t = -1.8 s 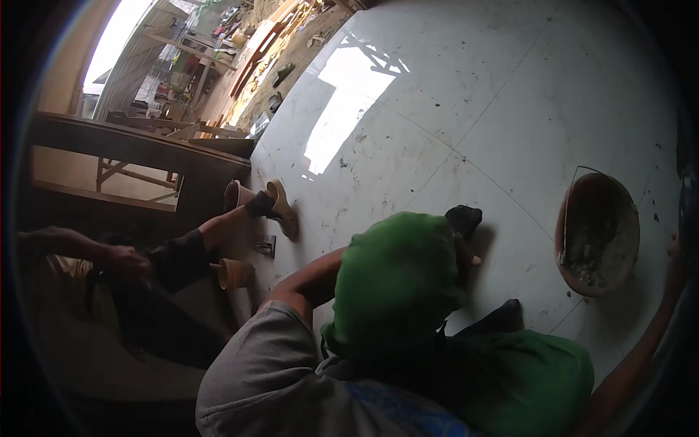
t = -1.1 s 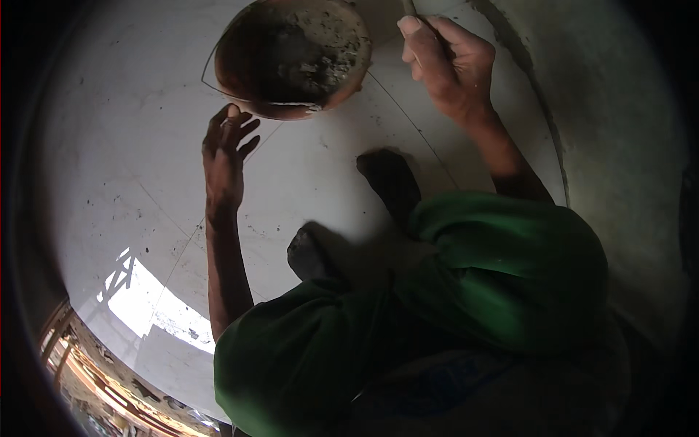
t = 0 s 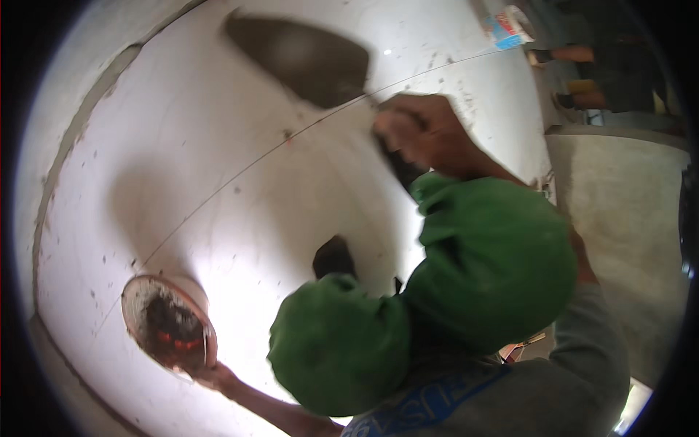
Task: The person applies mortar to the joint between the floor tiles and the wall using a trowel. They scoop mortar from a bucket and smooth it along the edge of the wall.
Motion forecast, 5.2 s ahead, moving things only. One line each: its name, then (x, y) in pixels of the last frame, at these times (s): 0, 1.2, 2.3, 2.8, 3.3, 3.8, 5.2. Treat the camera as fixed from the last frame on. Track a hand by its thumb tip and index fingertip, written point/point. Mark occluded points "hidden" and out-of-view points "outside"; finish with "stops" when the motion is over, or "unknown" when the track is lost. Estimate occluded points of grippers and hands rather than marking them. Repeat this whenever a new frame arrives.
reddish-brown mortar bucket: (169, 324) (139, 243) (141, 280) (146, 265) (157, 274) (197, 277) (210, 284)
steel trowel with wooden handle: (331, 76) (180, 180) (210, 194) (216, 184) (191, 218) (148, 78) (139, 20)
left hand: (183, 355)/(171, 356) (119, 256)/(154, 257) (136, 280)/(164, 278) (130, 266)/(163, 263) (148, 316)/(162, 296) (181, 349)/(184, 324) (190, 352)/(197, 331)
right hand: (379, 122)/(384, 136) (213, 155)/(214, 141) (226, 176)/(251, 161) (227, 166)/(251, 148) (202, 176)/(240, 160) (171, 28)/(199, 24) (157, 14)/(172, 7)

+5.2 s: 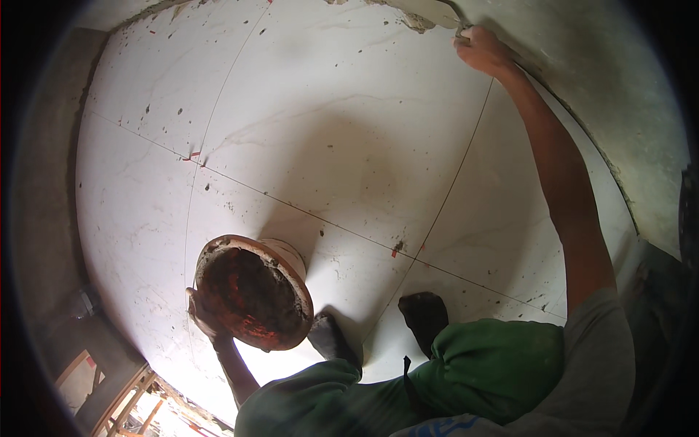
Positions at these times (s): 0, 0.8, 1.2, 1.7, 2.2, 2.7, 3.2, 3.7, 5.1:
reddish-brown mortar bucket: (255, 291) (255, 292) (254, 289) (283, 274) (302, 301) (293, 281) (279, 271) (271, 274) (265, 277)
steel trowel with wooden handle: (442, 15) (457, 16) (494, 30) (358, 212) (357, 224) (337, 272) (499, 77) (523, 64) (503, 40)
left hand: (190, 290)/(207, 280) (194, 293)/(205, 292) (191, 287)/(204, 280) (196, 281)/(219, 290) (230, 285)/(254, 303) (209, 285)/(232, 286) (194, 282)/(214, 274) (197, 291)/(209, 278) (202, 288)/(211, 277)
right hand: (460, 37)/(474, 49) (461, 47)/(470, 57) (504, 57)/(515, 74) (422, 228)/(450, 222) (398, 241)/(419, 232) (386, 277)/(408, 282) (524, 84)/(517, 103) (536, 93)/(544, 92) (513, 66)/(522, 68)

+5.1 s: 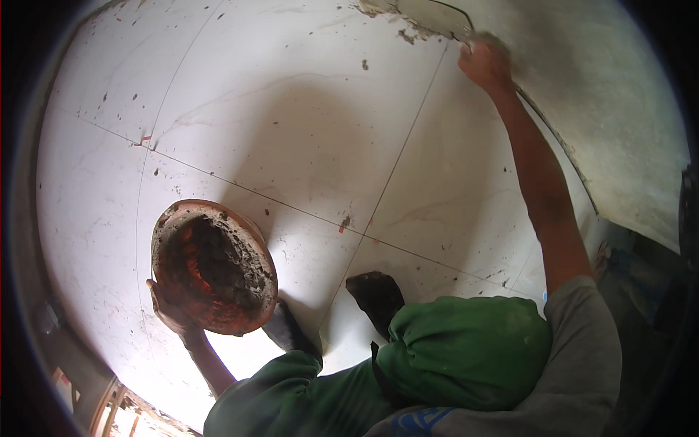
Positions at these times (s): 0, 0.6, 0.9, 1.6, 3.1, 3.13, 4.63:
reddish-brown mortar bucket: (215, 267) (211, 266) (209, 268) (237, 259) (201, 265) stops
steel trowel with wooden handle: (452, 23) (444, 21) (471, 35) (308, 182) (438, 197) (450, 183) (491, 52)
left hand: (153, 281)/(162, 270) (151, 282)/(161, 271) (153, 283)/(160, 273) (154, 262)/(176, 272) (150, 287)/(148, 274) (151, 284)/(150, 272) (148, 283)/(158, 271)
right hand: (460, 46)/(470, 49) (454, 47)/(463, 49) (475, 58)/(483, 65) (384, 199)/(416, 200) (486, 216)/(491, 221) (500, 195)/(501, 204) (504, 79)/(509, 83)

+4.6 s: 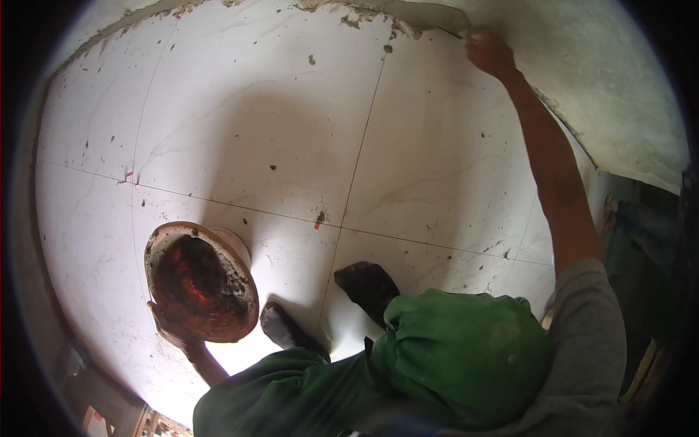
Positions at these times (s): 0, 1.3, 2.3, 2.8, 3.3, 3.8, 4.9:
steel trowel with wooden handle: (448, 20) (447, 31) (448, 23) (404, 7) (479, 39) (339, 53) (152, 269)
left hand: (151, 305)/(160, 293) (154, 300)/(154, 293) (156, 301)/(155, 291) (167, 299)/(150, 297) (167, 308)/(151, 307) (157, 317)/(170, 299) (360, 405)/(367, 395)
right hand: (466, 45)/(474, 48) (461, 51)/(468, 54) (464, 45)/(474, 51) (415, 26)/(429, 29) (484, 64)/(488, 65) (381, 91)/(379, 80) (133, 229)/(120, 223)

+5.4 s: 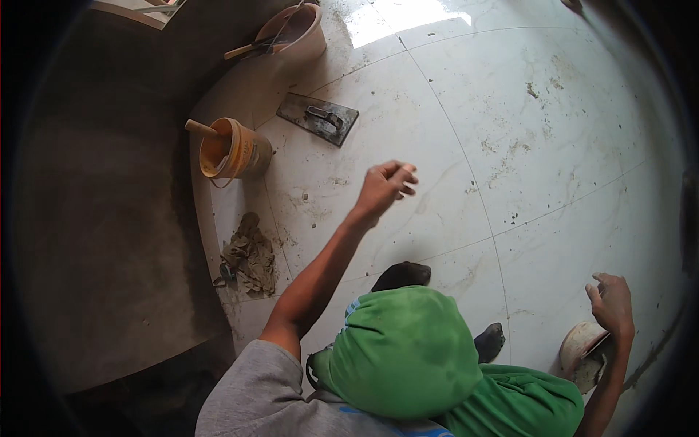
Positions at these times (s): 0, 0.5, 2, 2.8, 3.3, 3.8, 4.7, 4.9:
steel trowel with wooden handle: (606, 365) (597, 378) stops
pinkish bucket of hand tools: (293, 36) (295, 32) (501, 345) outside outside outside outside outside
left hand: (411, 168)/(415, 172) (289, 42)/(286, 44) (496, 334)/(501, 321) outside/(458, 433) outside/(457, 436) outside/(464, 436) outside/(475, 433) outside/(481, 427)
right hand: (593, 290)/(597, 279) (565, 338)/(569, 331) (494, 406)/(487, 398) outside/(389, 433) outside outside outside outside/(264, 433)

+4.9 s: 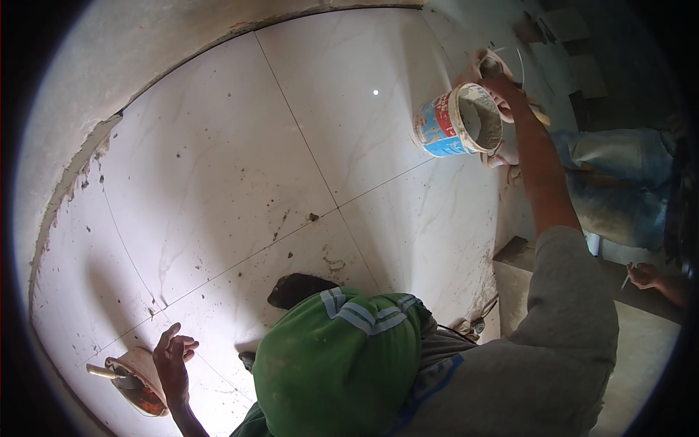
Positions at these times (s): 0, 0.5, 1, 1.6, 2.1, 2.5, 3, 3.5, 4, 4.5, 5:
reddish-brown mortar bucket: (137, 381) (137, 381) (137, 381) (137, 381) (146, 365) (189, 352) (187, 353) (185, 347) (178, 354) stops
steel trowel with wooden handle: (116, 377) (116, 377) (116, 377) (116, 377) (123, 360) (160, 341) (165, 329) (194, 286) (186, 333) (176, 294) (199, 337)
pinkish bucket of hand tools: (490, 75) (509, 81) (509, 81) hidden hidden hidden hidden hidden hidden hidden hidden
white pail with blue and red label: (458, 122) (458, 122) (477, 118) (338, 264) stops
left hand: (178, 335)/(178, 324) (175, 298)/(177, 288) (175, 307)/(177, 295) (138, 399)/(137, 405) (166, 396)/(162, 383) (204, 391)/(199, 380) (168, 387)/(160, 372) (159, 374)/(153, 355) (156, 389)/(152, 372) (158, 382)/(155, 363) (160, 382)/(155, 365)
right hand: (475, 81)/(482, 83) (493, 95)/(495, 98) (505, 127)/(506, 136) (370, 81)/(375, 64) (173, 286)/(162, 276) (152, 348)/(137, 345) (166, 327)/(149, 319) (205, 310)/(219, 294) (198, 348)/(207, 335) (188, 314)/(198, 299) (204, 342)/(223, 337)

